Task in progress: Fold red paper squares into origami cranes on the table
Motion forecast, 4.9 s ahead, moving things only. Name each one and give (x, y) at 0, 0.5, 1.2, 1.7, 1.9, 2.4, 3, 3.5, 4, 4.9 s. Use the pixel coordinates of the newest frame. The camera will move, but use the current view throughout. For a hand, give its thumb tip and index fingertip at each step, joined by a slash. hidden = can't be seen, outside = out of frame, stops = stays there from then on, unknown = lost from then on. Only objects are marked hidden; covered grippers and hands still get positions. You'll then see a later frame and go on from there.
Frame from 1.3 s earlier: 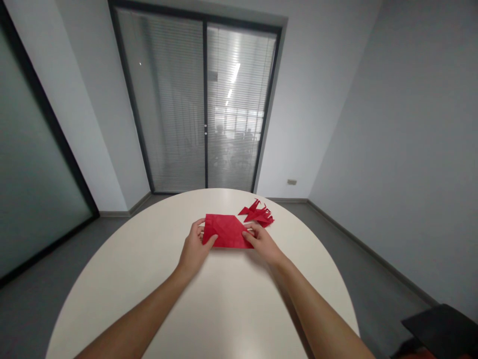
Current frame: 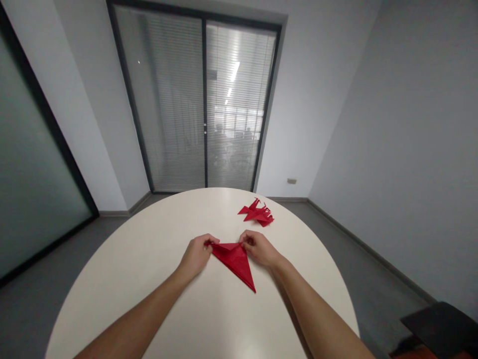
red origami paper: (235, 259) (238, 258) (229, 249) (230, 245) (231, 245) (231, 247) (228, 246) (227, 247) (227, 245) (222, 249)
left hand: (210, 248)/(219, 244) (220, 255)/(233, 253) (224, 256)/(234, 251) (224, 256)/(233, 256) (222, 254)/(230, 251) (224, 253)/(227, 251) (222, 251)/(225, 253) (223, 252)/(226, 253) (214, 242)/(218, 242) (208, 241)/(212, 236)
right hand: (244, 246)/(239, 245) (246, 245)/(235, 243) (234, 252)/(227, 237) (233, 250)/(230, 237) (234, 251)/(232, 235) (233, 256)/(230, 237) (232, 253)/(226, 243) (232, 249)/(226, 250) (237, 242)/(233, 229) (237, 252)/(222, 243)

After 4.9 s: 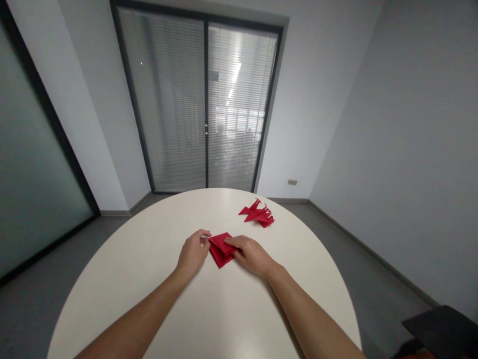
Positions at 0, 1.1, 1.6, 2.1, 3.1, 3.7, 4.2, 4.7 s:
left hand: (208, 240)/(212, 236) (223, 258)/(226, 244) (220, 258)/(225, 243) (221, 258)/(227, 246) (224, 258)/(228, 248) (224, 259)/(227, 254) (223, 256)/(225, 254) (219, 249)/(222, 252)
right hand: (237, 252)/(222, 243) (229, 256)/(227, 236) (231, 256)/(229, 237) (231, 255)/(234, 235) (232, 266)/(231, 246) (238, 259)/(235, 257) (236, 251)/(235, 255) (238, 248)/(232, 241)

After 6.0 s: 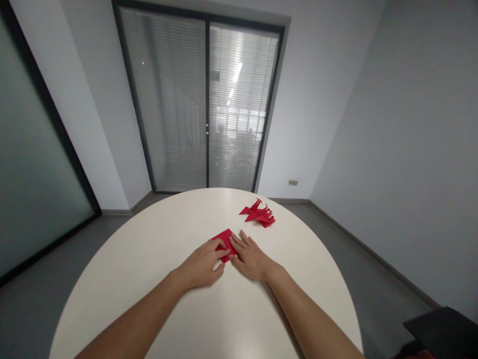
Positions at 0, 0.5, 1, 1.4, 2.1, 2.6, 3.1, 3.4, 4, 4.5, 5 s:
left hand: (224, 263)/(232, 258) (220, 262)/(233, 248) (221, 261)/(235, 249) (223, 264)/(232, 251) (227, 261)/(228, 253) (224, 249)/(225, 252) (221, 252)/(228, 243) (220, 251)/(228, 250) (218, 250)/(224, 243) (218, 255)/(228, 245) (218, 256)/(228, 246)
right hand: (229, 256)/(227, 238) (230, 252)/(229, 238) (229, 263)/(227, 239) (238, 255)/(230, 239) (233, 255)/(226, 253) (234, 251)/(230, 253) (239, 250)/(229, 246) (236, 250)/(227, 245) (227, 260)/(229, 238) (228, 264)/(226, 241) (229, 258)/(222, 257)

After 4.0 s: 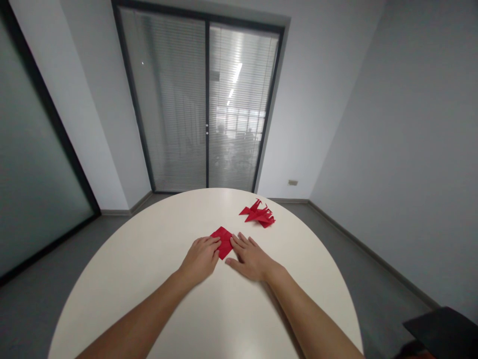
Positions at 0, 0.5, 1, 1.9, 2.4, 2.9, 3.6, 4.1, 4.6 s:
red origami paper: (224, 242) (227, 245) (225, 246) (228, 249) (227, 254) (229, 254) stops
left hand: (217, 250)/(223, 244) (218, 255)/(228, 246) (218, 256)/(228, 246) (222, 257)/(229, 250) (219, 256)/(228, 250) (222, 252)/(227, 250) (220, 260)/(224, 262) (216, 249)/(220, 252) (216, 248)/(218, 248)
right hand: (226, 261)/(229, 238) (228, 265)/(226, 241) (229, 258)/(222, 257) (235, 250)/(228, 248) (237, 256)/(229, 254) (236, 252)/(227, 249) (245, 249)/(229, 238) (245, 245)/(234, 235) (239, 242)/(237, 243)

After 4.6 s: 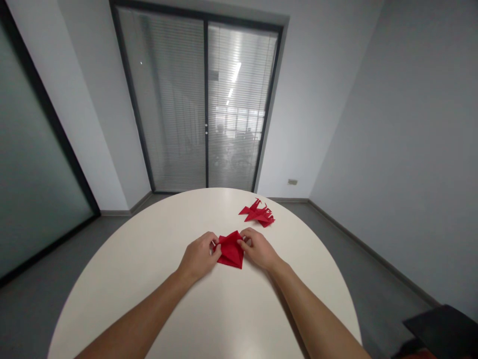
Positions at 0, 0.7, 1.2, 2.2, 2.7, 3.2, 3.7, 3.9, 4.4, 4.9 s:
red origami paper: (231, 249) (229, 251) (230, 252) (233, 255) (231, 257) (227, 256) stops
left hand: (216, 246)/(218, 246) (216, 244)/(216, 245) (215, 246)/(216, 243) (222, 245)/(219, 246) (219, 237)/(219, 231) (213, 235)/(213, 235) (209, 232)/(209, 233) (210, 232)/(208, 232) (211, 230)/(210, 231) (212, 236)/(211, 236)
right hand: (239, 240)/(237, 241) (235, 240)/(235, 239) (237, 243)/(234, 237) (234, 237)/(238, 240) (233, 242)/(232, 240) (225, 260)/(226, 238) (230, 266)/(225, 242) stops

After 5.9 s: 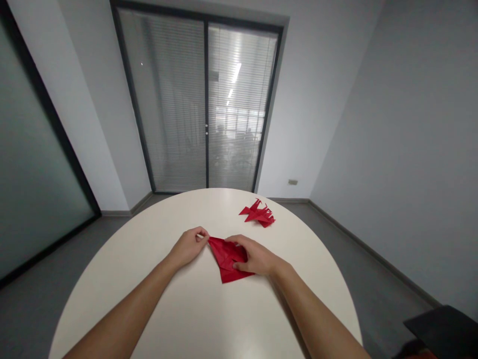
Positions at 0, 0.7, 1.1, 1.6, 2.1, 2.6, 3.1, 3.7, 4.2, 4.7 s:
red origami paper: (229, 259) (232, 260) (232, 260) (233, 262) (230, 257) (226, 253) (223, 252) (227, 250) stops
left hand: (209, 238)/(210, 240) (212, 242)/(211, 247) (210, 240)/(211, 247) (209, 246)/(208, 254) (224, 254)/(230, 241) (222, 254)/(224, 240) (216, 249)/(218, 235) (222, 254)/(227, 241) (225, 263)/(229, 245) (220, 253)/(228, 248)
right hand: (237, 268)/(226, 242) (241, 266)/(227, 246) (241, 265)/(226, 247) (242, 267)/(227, 249) (238, 259)/(224, 245) (225, 265)/(227, 241) (223, 266)/(225, 244) (232, 263)/(225, 246) (243, 251)/(236, 254) (240, 256)/(235, 250)

